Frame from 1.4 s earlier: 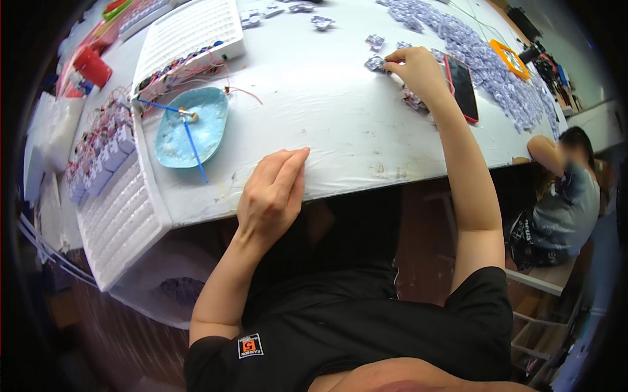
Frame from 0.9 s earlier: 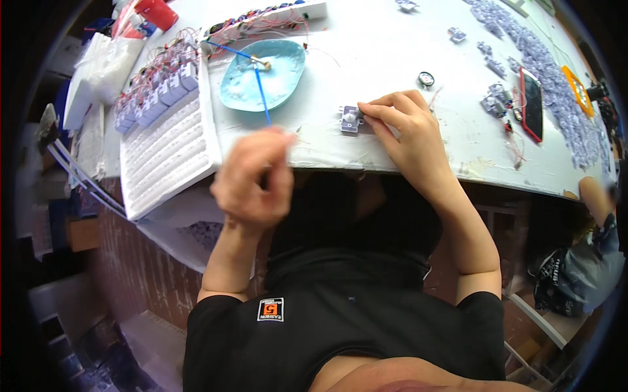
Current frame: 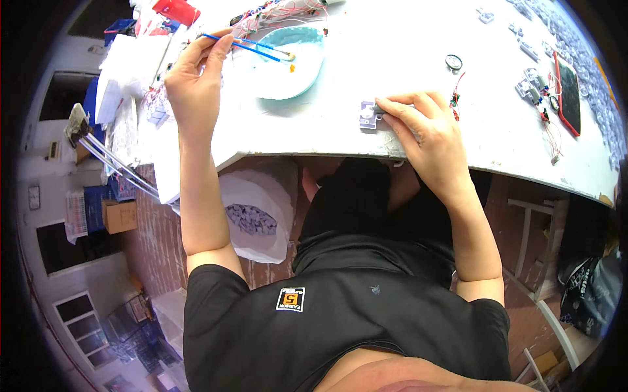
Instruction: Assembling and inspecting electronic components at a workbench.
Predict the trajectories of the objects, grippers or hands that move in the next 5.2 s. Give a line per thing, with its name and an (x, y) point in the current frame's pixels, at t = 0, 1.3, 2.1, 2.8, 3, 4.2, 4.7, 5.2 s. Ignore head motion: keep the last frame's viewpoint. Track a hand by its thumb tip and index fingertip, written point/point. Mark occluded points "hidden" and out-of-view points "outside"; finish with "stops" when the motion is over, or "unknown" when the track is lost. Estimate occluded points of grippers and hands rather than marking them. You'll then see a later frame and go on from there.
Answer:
thin blue paintbrush: (247, 48) (261, 89) (225, 73) (244, 96) (250, 95) (329, 120) (321, 110) (325, 97)
left hand: (226, 38)/(227, 28) (266, 86)/(269, 73) (212, 69)/(216, 66) (245, 94)/(249, 83) (215, 102)/(218, 87) (341, 115)/(349, 103) (334, 108)/(340, 98) (336, 97)/(345, 88)

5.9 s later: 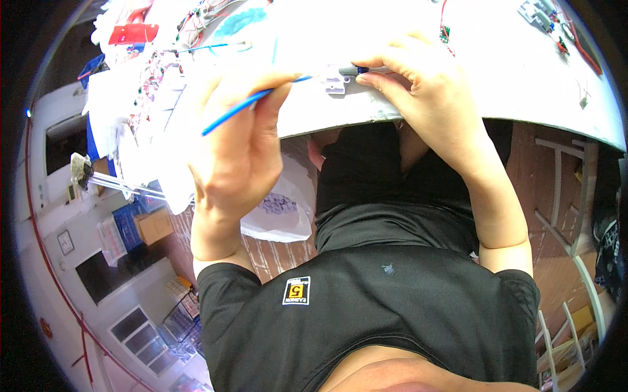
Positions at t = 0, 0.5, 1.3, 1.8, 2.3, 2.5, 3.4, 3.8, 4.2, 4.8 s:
thin blue paintbrush: (265, 94) (253, 104) (255, 90) (274, 89) (281, 92) (282, 92) (288, 91) (293, 90) (297, 92) (283, 107)
left hand: (267, 85)/(275, 70) (260, 89)/(263, 71) (242, 100)/(227, 89) (253, 103)/(240, 95) (257, 104)/(248, 94) (256, 104)/(245, 94) (257, 104)/(246, 94) (260, 104)/(245, 94) (259, 106)/(247, 96) (245, 119)/(230, 112)
right hand: (368, 76)/(364, 59) (362, 80)/(352, 57) (351, 89)/(336, 68) (349, 92)/(340, 69) (346, 86)/(342, 63) (344, 86)/(343, 66) (348, 73)/(348, 61) (352, 68)/(349, 55) (359, 66)/(343, 50) (371, 64)/(355, 58)

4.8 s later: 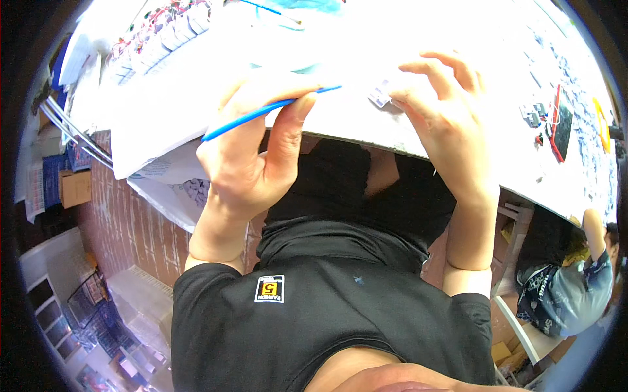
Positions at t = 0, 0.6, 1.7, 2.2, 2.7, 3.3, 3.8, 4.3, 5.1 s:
thin blue paintbrush: (286, 102) (297, 77) stops
left hand: (306, 97)/(306, 81) (326, 94)/(339, 76) (376, 96)/(379, 87) (358, 75)/(350, 68) (363, 72)/(356, 63) (285, 82)/(286, 69) (238, 91)/(244, 73) (236, 92)/(241, 74) (231, 91)/(236, 71)
right hand: (409, 104)/(403, 93) (397, 112)/(404, 82) (399, 110)/(414, 85) (388, 98)/(403, 82) (394, 91)/(402, 82) (397, 91)/(401, 81) (407, 92)/(407, 80) (406, 97)/(409, 85) (406, 97)/(405, 80)

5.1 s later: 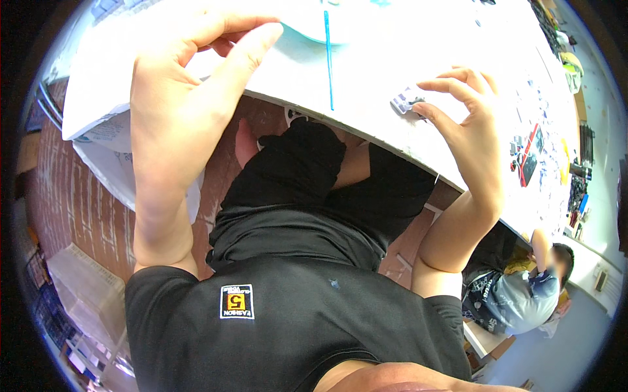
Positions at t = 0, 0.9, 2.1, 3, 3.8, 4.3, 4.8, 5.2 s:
small motor gearbox with wired circuit board and speaker: (406, 101) (423, 110) (415, 103) (415, 107) (417, 107) (425, 105) stops
thin blue paintbrush: (328, 53) outside (440, 69) (443, 107) (319, 5) (297, 22) stops
left hand: (254, 40)/(269, 19) (254, 4)/outside (438, 59)/(426, 29) (438, 102)/(451, 87) (286, 10)/outside (397, 245)/(455, 8) (404, 249)/(500, 47) (400, 145)/(427, 87)
right hand: (422, 104)/(426, 88) (504, 138)/(472, 103) (406, 112)/(421, 109) (410, 112)/(425, 111) (415, 115)/(431, 113) (418, 224)/(417, 128) (379, 260)/(335, 174) (443, 187)/(471, 162)

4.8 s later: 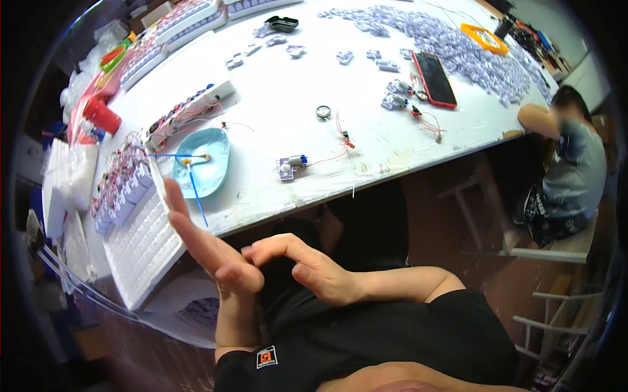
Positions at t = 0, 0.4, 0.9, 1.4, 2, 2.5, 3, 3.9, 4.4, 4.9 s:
pale lavender plastic gearbox cover: (295, 51) (295, 51) (295, 51) (289, 59) (263, 159) (311, 178) (316, 189) (303, 163) (310, 162) (314, 154)
left hand: (228, 271)/(172, 201) (265, 215)/(247, 177) (273, 186)/(246, 157) (283, 187)/(259, 158) (270, 177)/(251, 140) (283, 210)/(277, 174) (295, 222)/(288, 183) (267, 185)/(270, 152) (274, 187)/(281, 155) (280, 185)/(282, 160)
right hand: (287, 284)/(247, 255) (308, 211)/(296, 186) (337, 62)/(344, 44) (292, 70)/(286, 59) (302, 150)/(282, 136) (286, 213)/(313, 172) (295, 225)/(314, 194) (334, 158)/(334, 153) (336, 156)/(338, 152) (311, 177)/(304, 157)

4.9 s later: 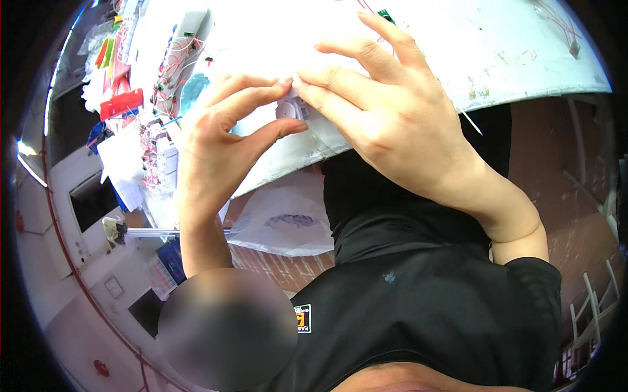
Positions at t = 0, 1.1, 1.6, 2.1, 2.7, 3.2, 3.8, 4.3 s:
small motor gearbox with wired circuit board and speaker: (297, 98) (324, 152) (258, 193) (188, 241) hidden hidden (167, 210) (152, 200)
pale lavender plastic gearbox cover: (290, 108) (311, 164) (244, 201) (182, 250) hidden hidden hidden hidden
left hand: (295, 126)/(285, 88) (313, 175)/(294, 154) (260, 215)/(215, 204) (193, 276)/(161, 265) (152, 333)/(135, 328) (126, 252)/(123, 242) (120, 252)/(110, 246) (131, 245)/(124, 241)
right hand: (333, 110)/(308, 82) (346, 152)/(317, 142) (277, 214)/(244, 199) (211, 265)/(185, 240) (143, 290)/(140, 271) (138, 231)/(124, 211) (194, 207)/(188, 200) (163, 197)/(163, 187)

